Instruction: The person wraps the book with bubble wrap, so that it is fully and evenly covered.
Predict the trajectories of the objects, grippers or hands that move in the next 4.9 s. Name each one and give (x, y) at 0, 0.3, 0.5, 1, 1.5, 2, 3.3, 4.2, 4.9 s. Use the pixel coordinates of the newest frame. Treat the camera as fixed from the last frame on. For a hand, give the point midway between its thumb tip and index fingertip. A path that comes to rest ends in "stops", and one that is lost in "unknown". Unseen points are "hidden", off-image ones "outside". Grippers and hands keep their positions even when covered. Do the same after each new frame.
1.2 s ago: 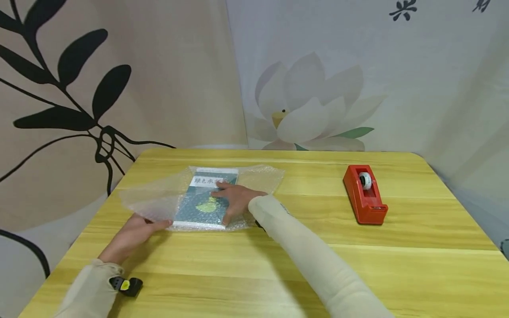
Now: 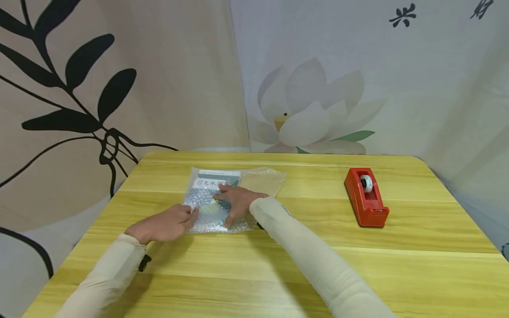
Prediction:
left hand: (195, 221) (193, 223) (195, 213) (202, 209) stops

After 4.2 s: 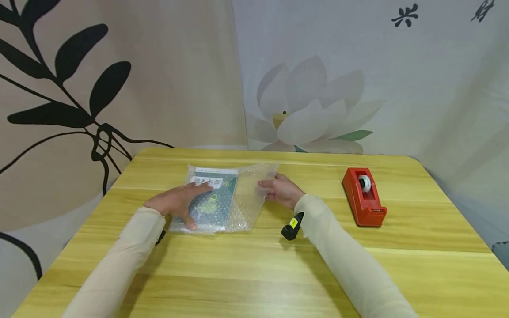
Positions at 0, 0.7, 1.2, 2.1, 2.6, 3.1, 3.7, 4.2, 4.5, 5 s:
clear bubble wrap sheet: (224, 201) (222, 200) (221, 201) (214, 200) (208, 199) stops
right hand: (257, 177) (253, 178) (251, 176) (236, 170) (226, 173) (214, 189) (209, 197) stops

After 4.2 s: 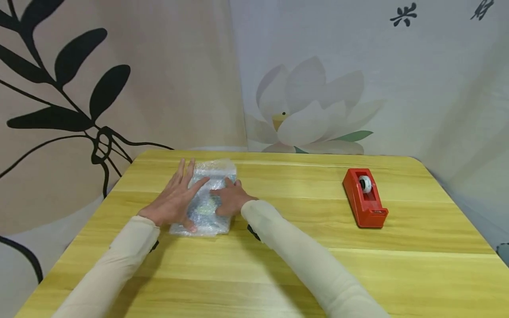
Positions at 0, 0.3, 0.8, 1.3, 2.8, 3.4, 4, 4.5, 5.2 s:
right hand: (210, 200) (210, 200) (210, 200) (210, 202) (284, 197) (317, 198) (352, 200) (375, 207) (372, 200)

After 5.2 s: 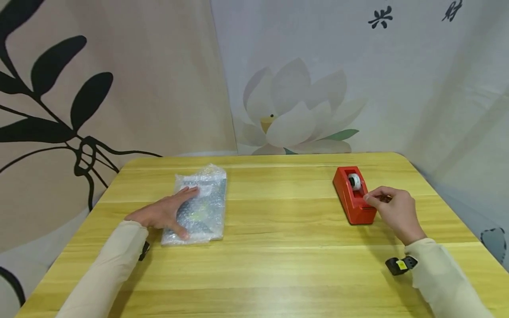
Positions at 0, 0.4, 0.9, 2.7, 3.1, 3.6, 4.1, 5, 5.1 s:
strip of clear tape: (363, 193) (361, 176) (359, 165) hidden (309, 223) (242, 211) (214, 209) (194, 211) (194, 211)
right hand: (361, 196) (360, 172) (359, 159) unknown

